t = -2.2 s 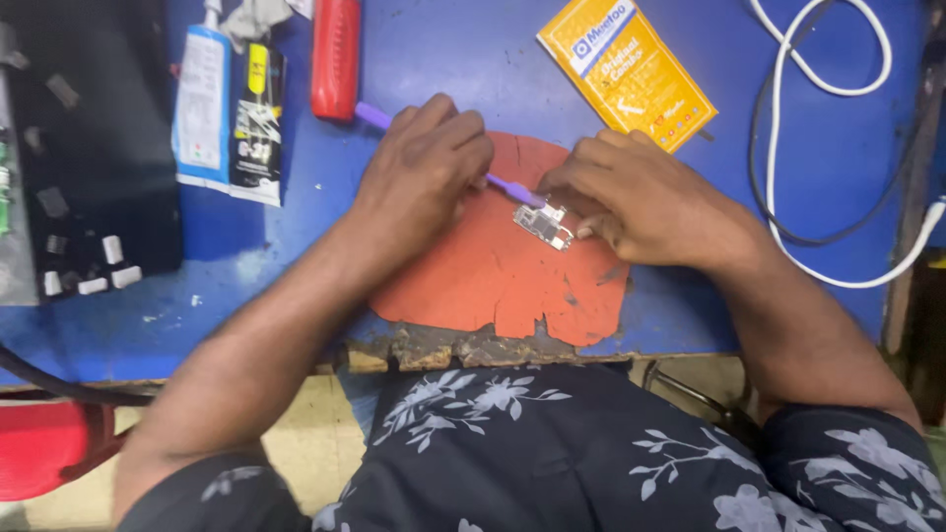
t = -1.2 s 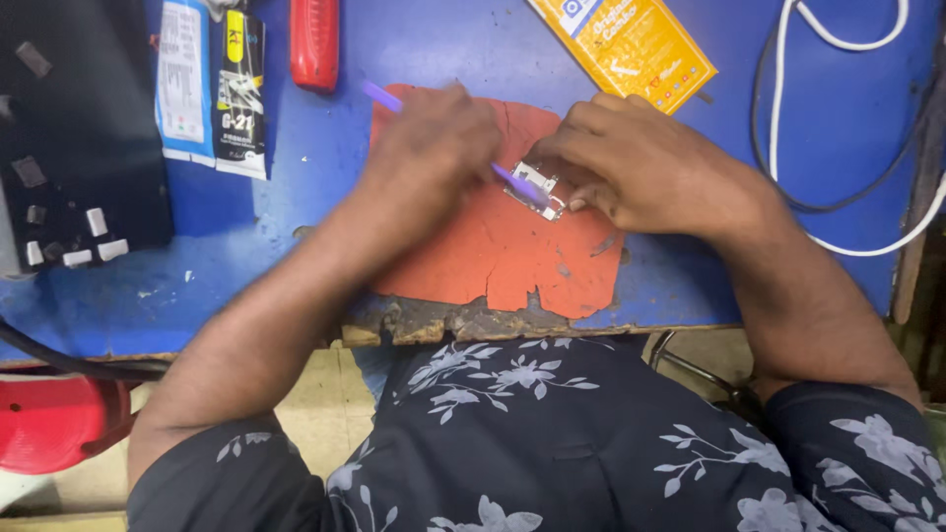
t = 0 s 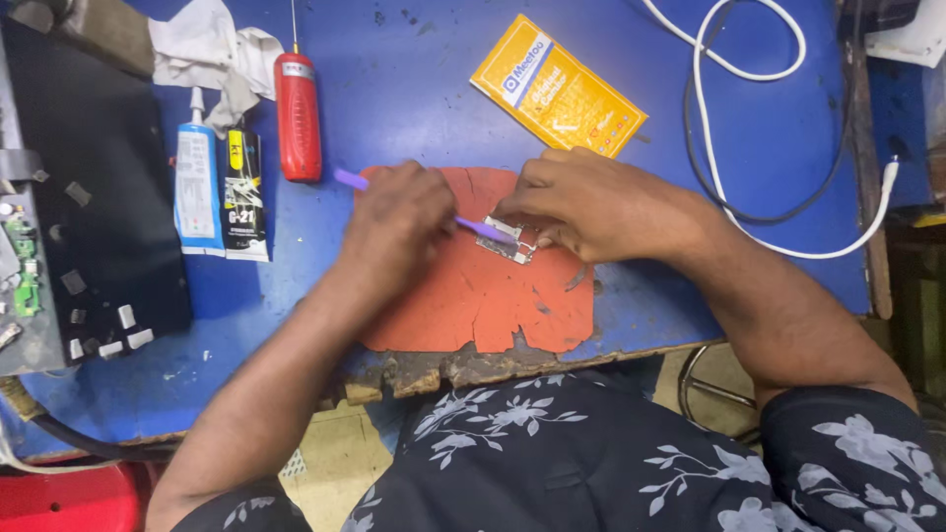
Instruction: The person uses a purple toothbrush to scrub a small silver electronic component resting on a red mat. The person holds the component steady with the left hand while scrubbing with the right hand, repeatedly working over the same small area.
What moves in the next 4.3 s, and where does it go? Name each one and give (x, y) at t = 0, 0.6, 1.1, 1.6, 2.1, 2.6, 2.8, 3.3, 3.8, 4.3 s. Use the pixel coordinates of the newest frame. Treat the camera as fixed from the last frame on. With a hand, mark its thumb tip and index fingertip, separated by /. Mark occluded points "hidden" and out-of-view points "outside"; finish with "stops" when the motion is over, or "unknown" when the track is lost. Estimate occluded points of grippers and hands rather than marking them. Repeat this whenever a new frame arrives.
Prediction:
right hand: (538, 249)/(497, 211) (542, 246)/(498, 213) (539, 245)/(497, 213) (543, 241)/(493, 210) (546, 226)/(504, 206) (541, 224)/(509, 211) (541, 227)/(504, 211) stops

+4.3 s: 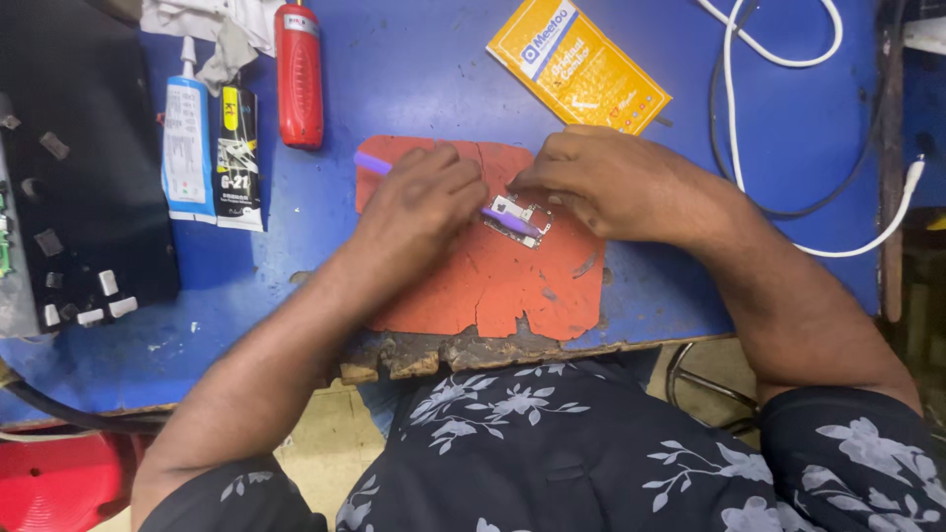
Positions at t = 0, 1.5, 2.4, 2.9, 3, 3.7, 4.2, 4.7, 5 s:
purple toothbrush: (448, 197) (438, 176) (426, 176) (442, 186) (429, 181) (451, 194) (442, 191) (426, 183) (424, 181)
right hand: (549, 211)/(518, 191) (548, 207)/(517, 190) (567, 207)/(513, 199) (566, 207)/(513, 198) (569, 206)/(513, 198) (563, 206)/(515, 198) stops

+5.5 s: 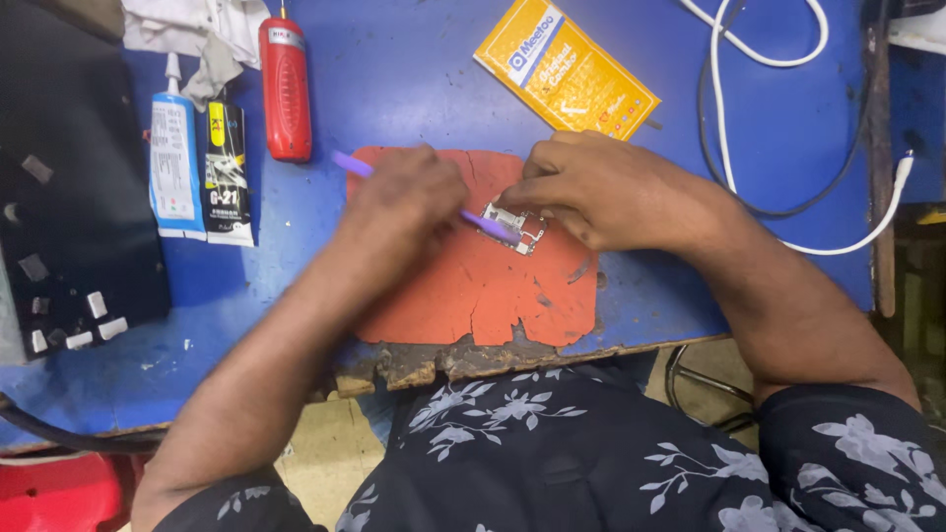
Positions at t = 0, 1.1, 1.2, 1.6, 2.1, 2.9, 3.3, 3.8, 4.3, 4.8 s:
purple toothbrush: (426, 198) (426, 207) (406, 188) (424, 202) (408, 188) (416, 186) (423, 199) (439, 202) (441, 207) (421, 189)
left hand: (439, 215)/(441, 215) (446, 218)/(441, 216) (433, 213)/(434, 208) (437, 212)/(443, 211) (437, 204)/(439, 201) (446, 207)/(453, 204) (452, 215)/(456, 210) (464, 220)/(475, 211) (462, 223)/(468, 216) (452, 208)/(450, 206)

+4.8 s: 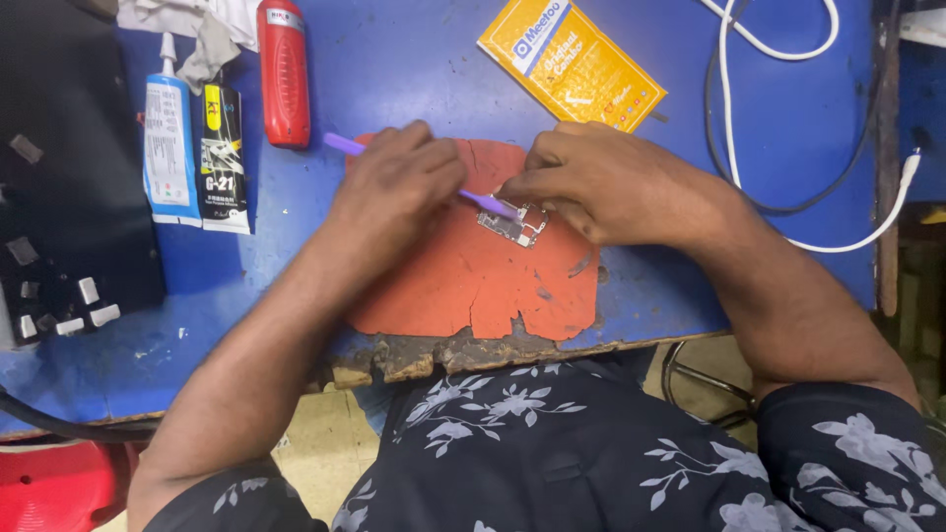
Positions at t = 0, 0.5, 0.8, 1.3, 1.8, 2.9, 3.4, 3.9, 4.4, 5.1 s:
purple toothbrush: (421, 177) (456, 207) (445, 200) (417, 183) (420, 182) (421, 188) (428, 192) (419, 177) (443, 193) (429, 183)
left hand: (453, 197)/(450, 195) (471, 216)/(475, 211) (462, 210)/(466, 202) (450, 202)/(454, 197) (445, 207)/(452, 202) (437, 208)/(444, 202) (450, 205)/(461, 198) (456, 196)/(456, 189) (461, 210)/(466, 204) (455, 205)/(466, 197)

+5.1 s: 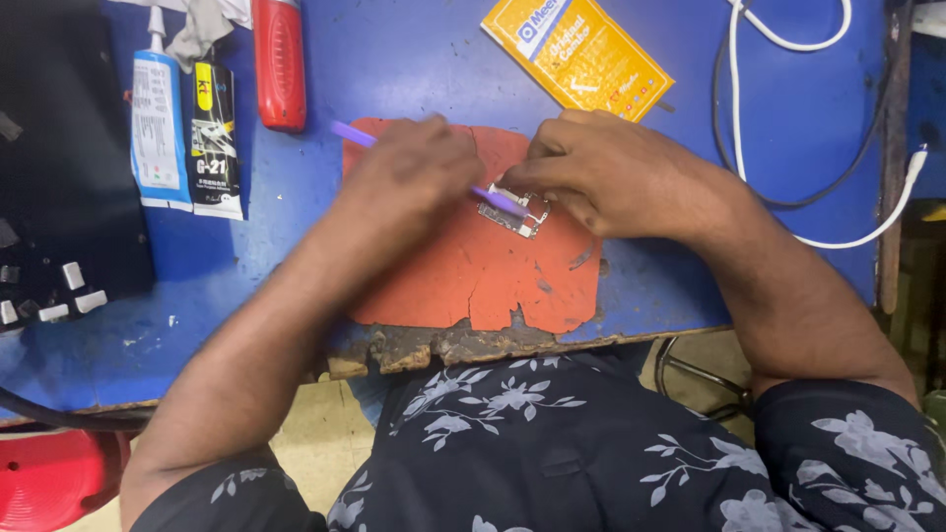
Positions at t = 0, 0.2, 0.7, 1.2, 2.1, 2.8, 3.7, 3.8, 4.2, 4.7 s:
purple toothbrush: (429, 171) (437, 190) (399, 167) (427, 182) (424, 178) (417, 173) (435, 185) (437, 181) (415, 169) (436, 181)
left hand: (455, 195)/(467, 187) (460, 206)/(465, 201) (436, 189)/(434, 187) (449, 203)/(451, 200) (446, 197)/(451, 191) (451, 188)/(455, 183) (458, 196)/(475, 182) (459, 196)/(483, 178) (448, 189)/(448, 184) (456, 199)/(481, 184)

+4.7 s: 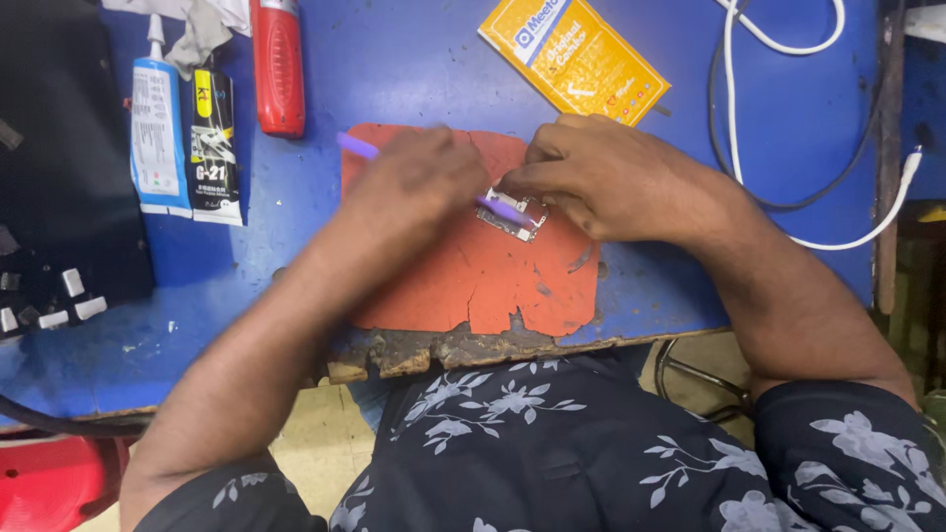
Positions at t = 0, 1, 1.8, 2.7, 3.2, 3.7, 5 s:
purple toothbrush: (435, 183) (422, 179) (421, 176) (411, 175) (427, 191) (415, 182) (435, 183)
left hand: (455, 201)/(479, 187) (455, 200)/(459, 189) (448, 195)/(460, 187) (447, 199)/(449, 194) (446, 208)/(451, 203) (441, 199)/(445, 194) (463, 204)/(474, 193)

